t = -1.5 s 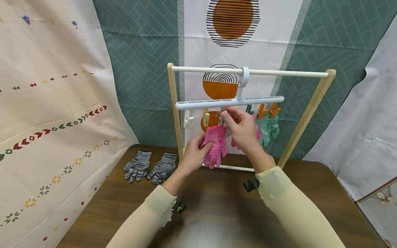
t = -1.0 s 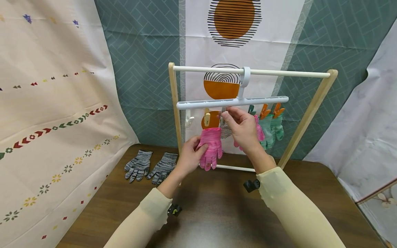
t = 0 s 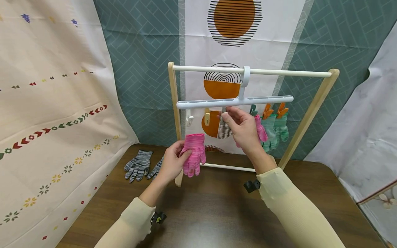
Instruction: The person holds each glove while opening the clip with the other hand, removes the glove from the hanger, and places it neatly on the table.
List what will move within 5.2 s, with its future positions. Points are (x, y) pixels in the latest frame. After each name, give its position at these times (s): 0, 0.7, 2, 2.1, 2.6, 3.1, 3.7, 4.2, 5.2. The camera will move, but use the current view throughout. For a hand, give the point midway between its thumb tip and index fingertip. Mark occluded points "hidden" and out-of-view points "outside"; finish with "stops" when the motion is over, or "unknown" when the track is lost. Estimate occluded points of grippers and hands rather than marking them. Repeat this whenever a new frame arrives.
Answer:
pink knit glove: (194, 154) (174, 159) (132, 185) (130, 188) (120, 196) (115, 200) stops
left hand: (190, 148) (169, 153) (130, 177) (128, 180) (118, 186) (114, 190) (114, 189) (114, 189) (112, 183)
right hand: (221, 111) (220, 112) (221, 112) (221, 112) (221, 112) (221, 112) (221, 112) (220, 111) (230, 114)

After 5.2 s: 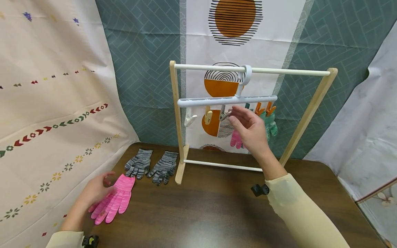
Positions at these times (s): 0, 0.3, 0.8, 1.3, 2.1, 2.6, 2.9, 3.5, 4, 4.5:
pink knit glove: (237, 138) (237, 138) (237, 138) (237, 138) (237, 138) (237, 138) (237, 138) (249, 134) (244, 141) (244, 147)
left hand: (113, 181) (118, 173) (134, 159) (157, 153) (198, 141) (220, 133) (228, 128) (237, 128) (235, 132) (237, 137)
right hand: (230, 113) (239, 114) (253, 115) (260, 117) (260, 125) (258, 126) (258, 126) (254, 125) (249, 121) (247, 115)

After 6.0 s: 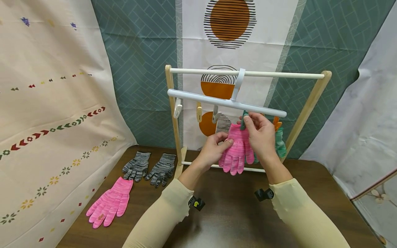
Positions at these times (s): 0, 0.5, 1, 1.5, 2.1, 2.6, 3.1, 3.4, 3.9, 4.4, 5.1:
pink knit glove: (237, 149) (236, 150) (227, 154) (217, 157) (204, 160) (194, 162) (176, 167) (169, 174) (156, 191) (152, 201) (147, 203)
pale blue clip hanger: (227, 103) (227, 104) (232, 104) (239, 103) stops
left hand: (232, 140) (231, 141) (223, 146) (212, 149) (198, 151) (187, 151) (169, 156) (163, 163) (153, 179) (149, 189) (143, 192)
right hand: (243, 115) (244, 115) (247, 114) (251, 113) stops

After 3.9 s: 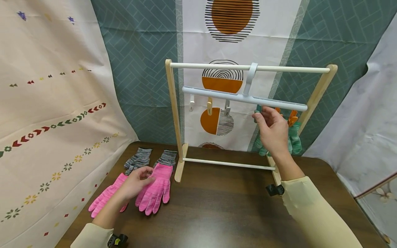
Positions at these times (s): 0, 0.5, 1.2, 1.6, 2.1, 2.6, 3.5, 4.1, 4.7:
pink knit glove: (156, 189) (152, 198) (148, 200) stops
left hand: (154, 176) (151, 185) (145, 189) (143, 186) (141, 185) (141, 179) (150, 161) (162, 151) (183, 141)
right hand: (256, 110) (256, 110) (255, 110) (255, 110) (254, 110) (255, 110) (261, 119) (268, 123) (276, 127)

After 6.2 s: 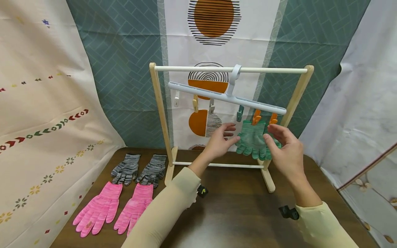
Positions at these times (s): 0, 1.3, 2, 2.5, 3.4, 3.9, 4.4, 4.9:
green knit glove: (252, 139) (249, 151) (247, 154) (246, 155) (243, 157) (238, 159) (228, 162) (219, 164)
left hand: (236, 130) (245, 141) (244, 143) (244, 145) (241, 146) (235, 148) (226, 151) (216, 153)
right hand: (266, 130) (260, 122) (255, 116) (253, 115) (257, 116) stops

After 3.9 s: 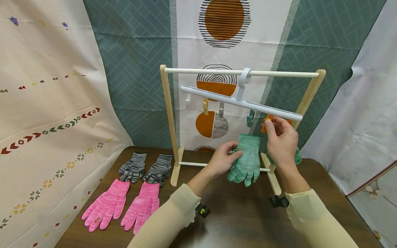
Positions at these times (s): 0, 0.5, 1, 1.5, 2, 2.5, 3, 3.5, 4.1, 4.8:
green knit glove: (246, 161) (236, 163) (227, 165) (218, 167) (208, 174) (196, 183) (186, 196) (183, 204) (181, 206) (181, 208)
left hand: (242, 150) (232, 153) (222, 154) (213, 157) (204, 162) (192, 169) (182, 181) (178, 188) (175, 191) (172, 191)
right hand: (266, 118) (266, 119) (266, 119) (266, 119) (267, 119) (266, 119) (266, 120) (267, 122) (271, 130) (289, 140)

